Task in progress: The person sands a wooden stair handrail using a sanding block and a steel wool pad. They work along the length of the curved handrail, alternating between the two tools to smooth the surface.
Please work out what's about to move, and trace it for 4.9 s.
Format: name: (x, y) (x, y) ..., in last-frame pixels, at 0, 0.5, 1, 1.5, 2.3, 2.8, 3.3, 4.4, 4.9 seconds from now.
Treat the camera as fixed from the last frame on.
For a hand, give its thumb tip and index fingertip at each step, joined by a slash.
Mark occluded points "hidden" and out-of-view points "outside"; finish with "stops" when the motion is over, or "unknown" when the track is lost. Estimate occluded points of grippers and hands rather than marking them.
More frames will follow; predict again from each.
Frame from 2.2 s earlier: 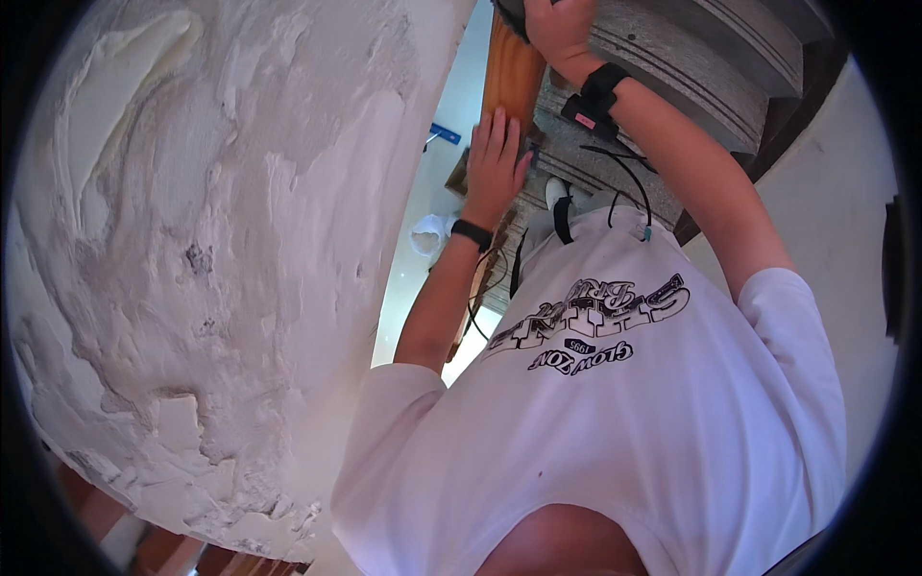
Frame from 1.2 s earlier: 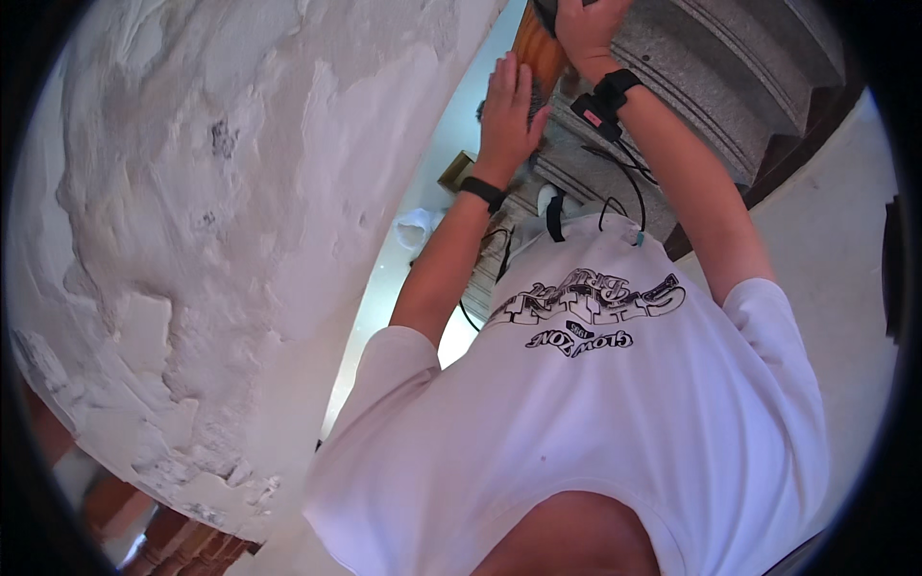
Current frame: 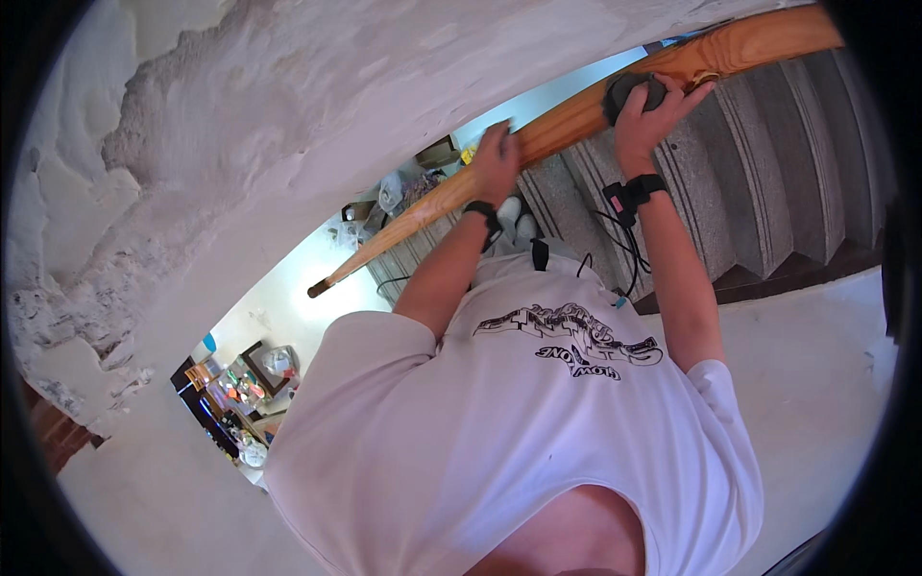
steel wool pad: (504, 144) (507, 126) (504, 123) (568, 96) (504, 143) (528, 130) (505, 135) (549, 127) (609, 114)
dark gray cloth: (631, 95) (629, 94) (628, 95) (626, 95) (630, 94) (627, 95) (624, 98) (642, 136) (602, 182)
left hand: (512, 137)/(511, 121) (513, 126)/(512, 111) (503, 126)/(510, 115) (571, 99)/(574, 81) (498, 146)/(497, 131) (525, 134)/(523, 116) (509, 139)/(504, 122) (557, 134)/(555, 107) (625, 129)/(621, 91)
right hand: (643, 83)/(656, 73) (638, 81)/(653, 71) (638, 85)/(653, 75) (639, 84)/(652, 73) (640, 81)/(655, 69) (638, 86)/(654, 72) (636, 89)/(651, 75) (648, 128)/(656, 112) (605, 144)/(601, 122)

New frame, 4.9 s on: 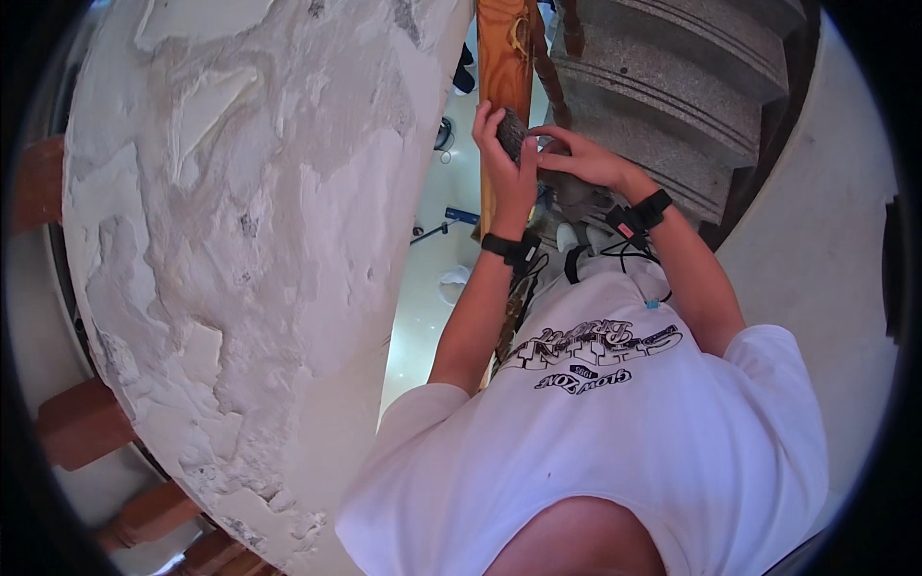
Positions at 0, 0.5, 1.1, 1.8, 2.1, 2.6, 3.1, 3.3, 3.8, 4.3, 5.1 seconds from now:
steel wool pad: (511, 138) (539, 154) (558, 106) (558, 101) (549, 105) (541, 91) (543, 108) (540, 150) hidden hidden hidden
dark gray cloth: (568, 184) (583, 202) (554, 162) (504, 184) (518, 181) (517, 181) (499, 183) (505, 146) (517, 194) (491, 198) (467, 243)
left hand: (532, 136)/(503, 111) (577, 177)/(500, 112) (577, 172)/(527, 131) (495, 179)/(470, 164) (499, 166)/(483, 153) (498, 167)/(484, 155) (487, 168)/(474, 158) (521, 153)/(491, 128) (505, 135)/(502, 117) (499, 191)/(474, 171) (484, 250)/(447, 234)
right hand: (537, 158)/(529, 137) (540, 152)/(525, 133) (571, 98)/(558, 89) (548, 86)/(575, 76) (524, 112)/(569, 93) (519, 98)/(561, 63) (525, 122)/(541, 91) (546, 117)/(533, 111) (547, 119)/(523, 121) (515, 136)/(510, 132) (514, 140)/(530, 97)

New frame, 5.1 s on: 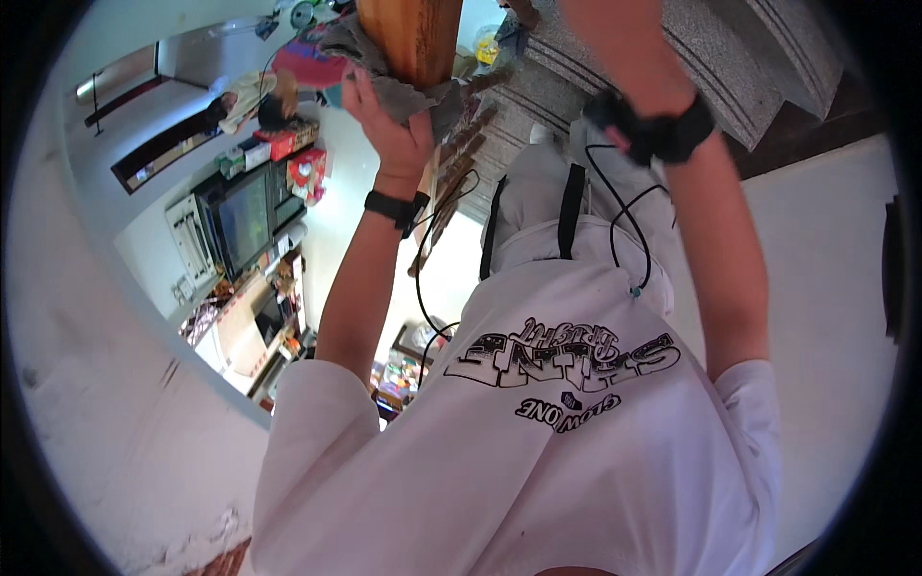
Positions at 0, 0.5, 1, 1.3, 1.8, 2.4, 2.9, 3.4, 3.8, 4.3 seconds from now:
dark gray cloth: (392, 86) (452, 87) (437, 55) (427, 62) (431, 79) (427, 75) (437, 77) (422, 69) outside hidden
left hand: (423, 101)/(356, 69) (452, 49)/(369, 14) (457, 55)/(381, 10) (435, 69)/(390, 35) (423, 71)/(392, 53) (423, 69)/(397, 54) (434, 69)/(402, 54) (406, 70)/(376, 42) outside unknown

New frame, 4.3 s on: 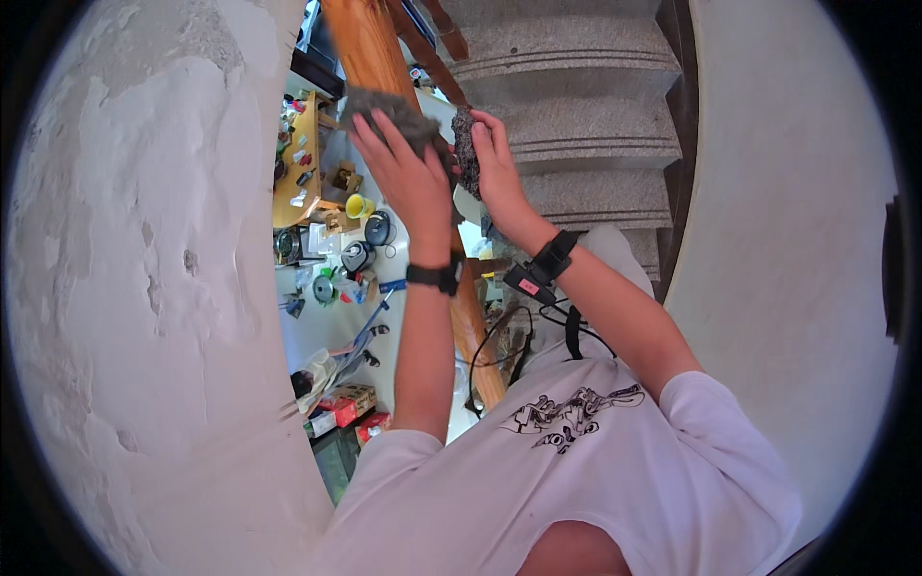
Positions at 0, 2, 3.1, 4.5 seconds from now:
steel wool pad: (467, 150) hidden (428, 126) (438, 150)
dark gray cloth: (396, 124) (386, 126) (385, 128) (403, 150)
left hand: (428, 143)/(378, 112) (389, 117)/(334, 113) (428, 162)/(365, 125) (428, 166)/(400, 132)
right hand: (477, 126)/(468, 117) (402, 46)/(408, 2) (421, 139)/(426, 96) (427, 163)/(430, 129)

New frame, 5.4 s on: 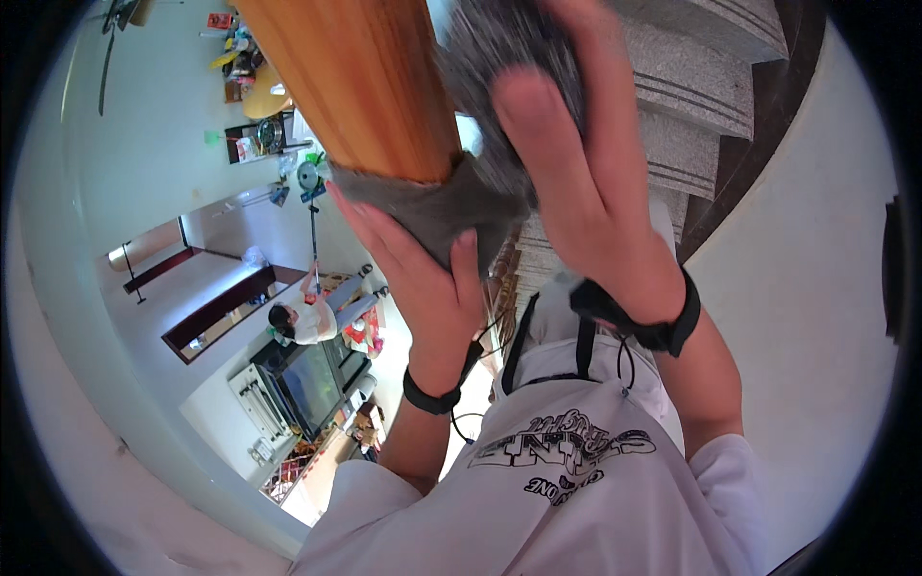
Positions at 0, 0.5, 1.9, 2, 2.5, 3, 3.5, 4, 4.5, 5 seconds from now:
steel wool pad: (511, 79) (558, 142) (562, 228) (561, 230) (469, 200) (470, 266) (453, 196) (502, 193) (552, 195) (557, 210)
dark gray cloth: (432, 209) (416, 161) (449, 244) (446, 235) (434, 287) (433, 296) (436, 291) (431, 262) (445, 230) (448, 259)
left hand: (464, 228)/(358, 195) (471, 197)/(333, 163) (484, 245)/(361, 208) (477, 232)/(356, 197) (404, 279)/(397, 259) (395, 272)/(393, 252) (399, 268)/(398, 245) (420, 244)/(345, 228) (452, 202)/(330, 176) (442, 238)/(342, 190)
right hand: (529, 88)/outside (575, 123)/(563, 73) (572, 219)/(558, 189) (574, 211)/(562, 179) (453, 200)/(490, 148) (441, 276)/(468, 245) (423, 213)/(462, 171) (488, 188)/(509, 163) (551, 183)/(558, 161) (559, 199)/(566, 174)

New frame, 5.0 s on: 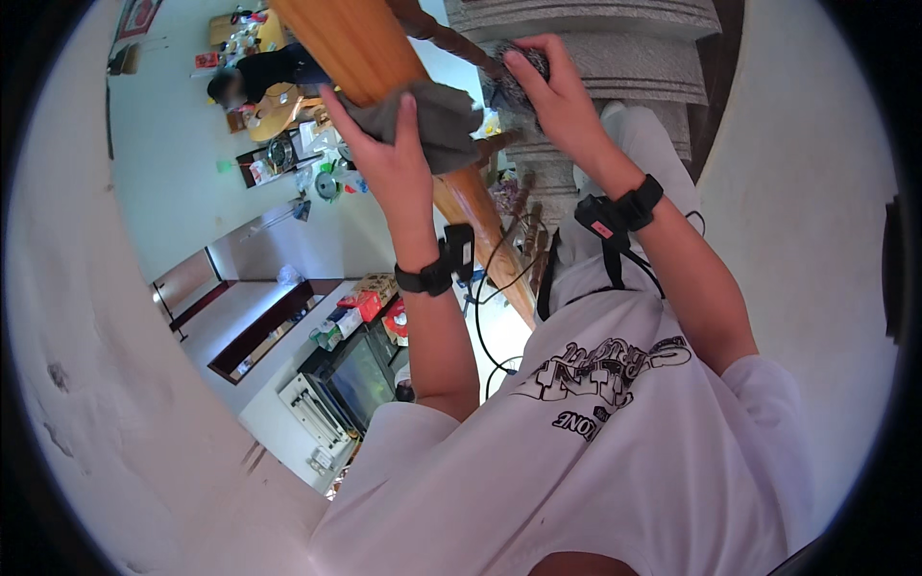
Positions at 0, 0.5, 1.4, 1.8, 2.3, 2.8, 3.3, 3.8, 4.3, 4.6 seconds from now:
steel wool pad: (516, 75) (503, 69) (483, 45) (498, 36) (521, 44) (515, 59) (519, 51) (504, 65) (427, 59) (424, 53)
dark gray cloth: (424, 121) (425, 50) (332, 17) (383, 3) (394, 58) (462, 161) (420, 115) (419, 92) (391, 126) (379, 115)
left hand: (410, 94)/(329, 88) (400, 2)/(274, 16) (437, 67)/outside outside (406, 44)/(279, 53) (465, 139)/(366, 143) (457, 98)/(340, 96) (452, 62)/(327, 54) (455, 126)/(374, 114) (426, 124)/(375, 98)
right hand: (510, 59)/(517, 48) (487, 55)/(496, 41) (468, 30)/(474, 20) (482, 10)/(484, 5) (511, 19)/(509, 12) (500, 33)/(501, 24) (505, 23)/(505, 14) (485, 41)/(489, 28) (396, 83)/(420, 18) (395, 77)/(420, 15)

